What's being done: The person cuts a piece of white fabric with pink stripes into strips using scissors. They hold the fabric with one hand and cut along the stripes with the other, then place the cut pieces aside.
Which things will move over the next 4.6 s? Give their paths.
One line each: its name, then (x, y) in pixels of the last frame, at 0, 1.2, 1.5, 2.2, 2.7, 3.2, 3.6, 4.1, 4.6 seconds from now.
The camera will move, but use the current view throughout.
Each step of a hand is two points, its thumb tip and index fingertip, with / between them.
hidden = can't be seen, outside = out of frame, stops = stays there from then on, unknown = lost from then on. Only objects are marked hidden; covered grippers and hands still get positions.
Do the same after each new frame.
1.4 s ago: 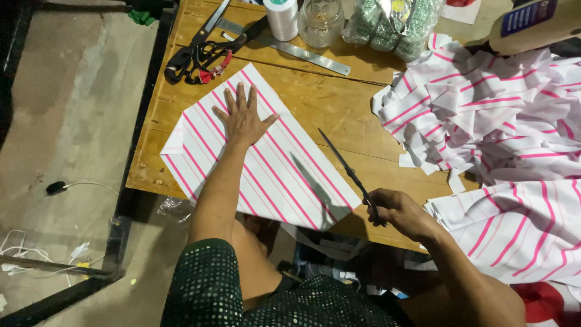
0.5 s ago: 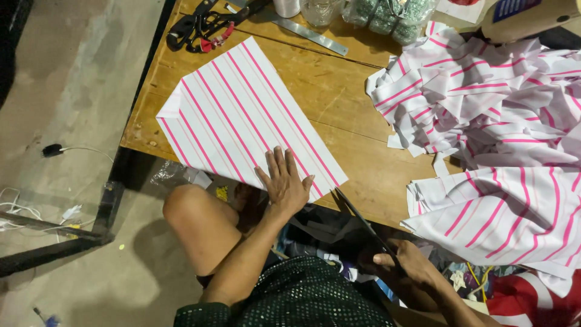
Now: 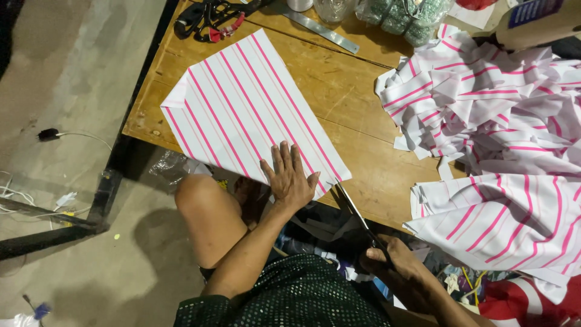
black scissors: (367, 229) (356, 219) (355, 215) (348, 201) (344, 193) (340, 189) (336, 186) (339, 188) (332, 175)
left hand: (319, 171)/(293, 145) (321, 172)/(295, 145) (321, 174)/(296, 146) (320, 175)/(296, 147) (324, 177)/(297, 147) (324, 181)/(299, 148) stops
right hand: (364, 252)/(368, 253) (352, 237)/(357, 246) (352, 235)/(366, 242) (345, 227)/(356, 234) (342, 217)/(352, 222) (341, 214)/(353, 220) (333, 210)/(343, 215) (331, 214)/(344, 222) (326, 198)/(336, 202)

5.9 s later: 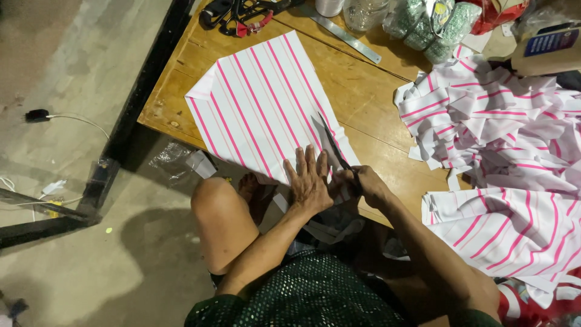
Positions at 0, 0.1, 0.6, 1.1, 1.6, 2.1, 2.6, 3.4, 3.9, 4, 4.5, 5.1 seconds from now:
black scissors: (339, 155) (338, 153) (334, 144) (329, 136) (325, 127) (320, 117) (315, 108) (309, 92) (306, 94) (307, 96) (308, 87) (303, 77)
left hand: (328, 197)/(324, 153) (327, 195)/(323, 153) (332, 195)/(322, 155) (333, 192)/(322, 157) (335, 192)/(322, 172) (334, 190)/(322, 169) (331, 193)/(322, 167) (325, 179)/(321, 159) (299, 82)/(284, 55) (290, 72)/(277, 46) (286, 75)/(273, 53) (286, 76)/(273, 53)
right hand: (331, 173)/(339, 183) (335, 170)/(344, 180) (332, 162)/(342, 172) (325, 153)/(337, 163) (320, 143)/(331, 154) (316, 137)/(325, 147) (315, 125)/(322, 135) (309, 110)/(314, 118) (305, 112)/(310, 119) (306, 113)/(308, 120) (302, 100)/(311, 114) (299, 89)/(307, 102)

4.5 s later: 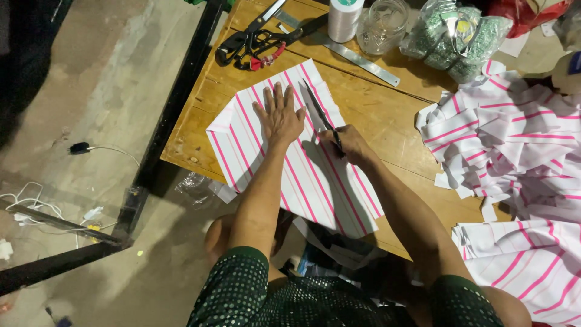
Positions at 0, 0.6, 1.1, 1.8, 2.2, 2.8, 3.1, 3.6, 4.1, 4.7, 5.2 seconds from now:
black scissors: (325, 120) (319, 110) (317, 104) (314, 100) (323, 147) (325, 179) (321, 168) (301, 145) (333, 171) (340, 148) (385, 184)
white fabric piece with pink stripes: (286, 153) (284, 153) (283, 151) (283, 151) (285, 154) (292, 151) (292, 151) (292, 151) (298, 159) (298, 146) (306, 147)
white fabric strip with pink stripe: hidden hidden hidden hidden (334, 131) (341, 138) (350, 159) (553, 113) (530, 127) stops
left hand: (303, 109)/(289, 88) (302, 109)/(289, 87) (301, 109)/(288, 87) (302, 108)/(288, 86) (293, 105)/(286, 87) (335, 125)/(330, 95) (357, 144)/(361, 139) (574, 108)/outside (287, 141)/(280, 109) (289, 138)/(287, 94) (329, 183)/(335, 146)
right hand: (319, 133)/(329, 146) (316, 123)/(325, 134) (311, 117)/(320, 126) (311, 113)/(317, 120) (336, 176)/(332, 170) (336, 199)/(338, 195) (333, 192)/(335, 190) (321, 192)/(324, 194) (345, 185)/(346, 187) (358, 177)/(359, 171) (381, 204)/(393, 210)

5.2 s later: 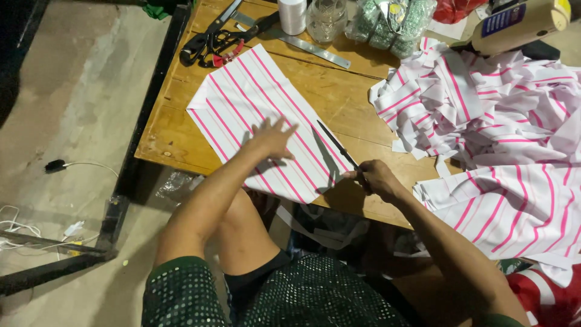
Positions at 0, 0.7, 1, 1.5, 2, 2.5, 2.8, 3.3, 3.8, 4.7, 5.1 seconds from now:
black scissors: (346, 155) (377, 210) (388, 222) (374, 208) (372, 208) (371, 206) (366, 200) (360, 195) (355, 193) (345, 182) (341, 182)
left hand: (294, 160)/(296, 126) (335, 191)/(329, 177) (333, 181)/(328, 181) (335, 184)/(331, 187) (335, 183)/(331, 187) (336, 184)/(332, 189) (338, 186)/(334, 188) (340, 188)/(335, 189) (340, 189)/(335, 190) (341, 200)/(335, 197) (306, 157)/(284, 129)
right hand: (344, 174)/(357, 179) (380, 235)/(390, 236) (391, 244)/(397, 247) (376, 229)/(386, 233) (370, 228)/(385, 235) (371, 226)/(385, 233) (364, 219)/(376, 225) (359, 215)/(373, 221) (351, 214)/(361, 219) (342, 203)/(350, 208) (337, 205)/(346, 210)

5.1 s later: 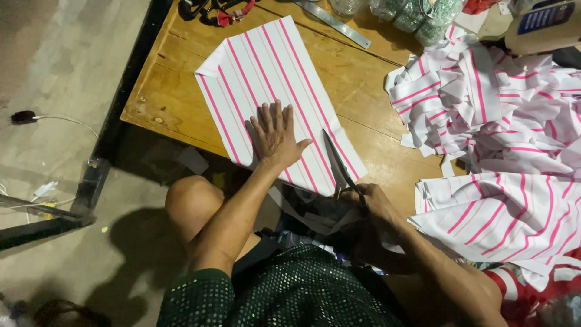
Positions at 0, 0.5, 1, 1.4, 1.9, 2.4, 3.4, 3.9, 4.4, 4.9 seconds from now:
black scissors: (345, 173) (341, 165) (338, 158) (336, 154) (332, 143) (326, 132) (320, 123) (316, 112) (311, 100) (309, 93)
left hand: (309, 142)/(289, 108) (312, 145)/(290, 111) (312, 146)/(290, 111) (314, 146)/(290, 111) (313, 146)/(290, 111) (312, 146)/(289, 111) (301, 153)/(290, 111) (300, 154)/(290, 112) (305, 151)/(289, 111) (308, 150)/(289, 111)
right hand: (339, 197)/(346, 202) (329, 183)/(338, 193) (333, 177)/(341, 184) (334, 173)/(343, 182) (329, 162)/(338, 170) (323, 149)/(332, 159) (316, 140)/(325, 150) (312, 128)/(320, 138) (308, 114)/(315, 125) (305, 107)/(313, 117)

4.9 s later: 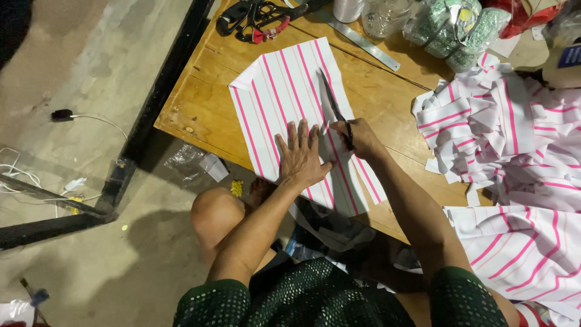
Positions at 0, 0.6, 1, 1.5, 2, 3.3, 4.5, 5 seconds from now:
black scissors: (336, 109) (332, 99) (330, 89) (327, 81) (325, 75) (325, 161) (321, 143) (340, 147)
white fabric piece with pink stripes: (300, 128) (299, 128) (298, 129) (297, 130) (296, 129) (289, 118) (303, 124) (314, 126)
left hand: (332, 166)/(316, 126) (330, 166)/(315, 133) (333, 164)/(315, 130) (333, 164)/(316, 128) (334, 164)/(316, 125) (324, 140)/(319, 120) (304, 117)/(290, 100) (328, 119)/(316, 92)
right hand: (331, 123)/(338, 133) (328, 114)/(334, 124) (323, 102)/(330, 114) (320, 93)/(329, 106) (319, 88)/(327, 101) (332, 176)/(335, 174) (331, 169)/(334, 167) (351, 178)/(353, 172)

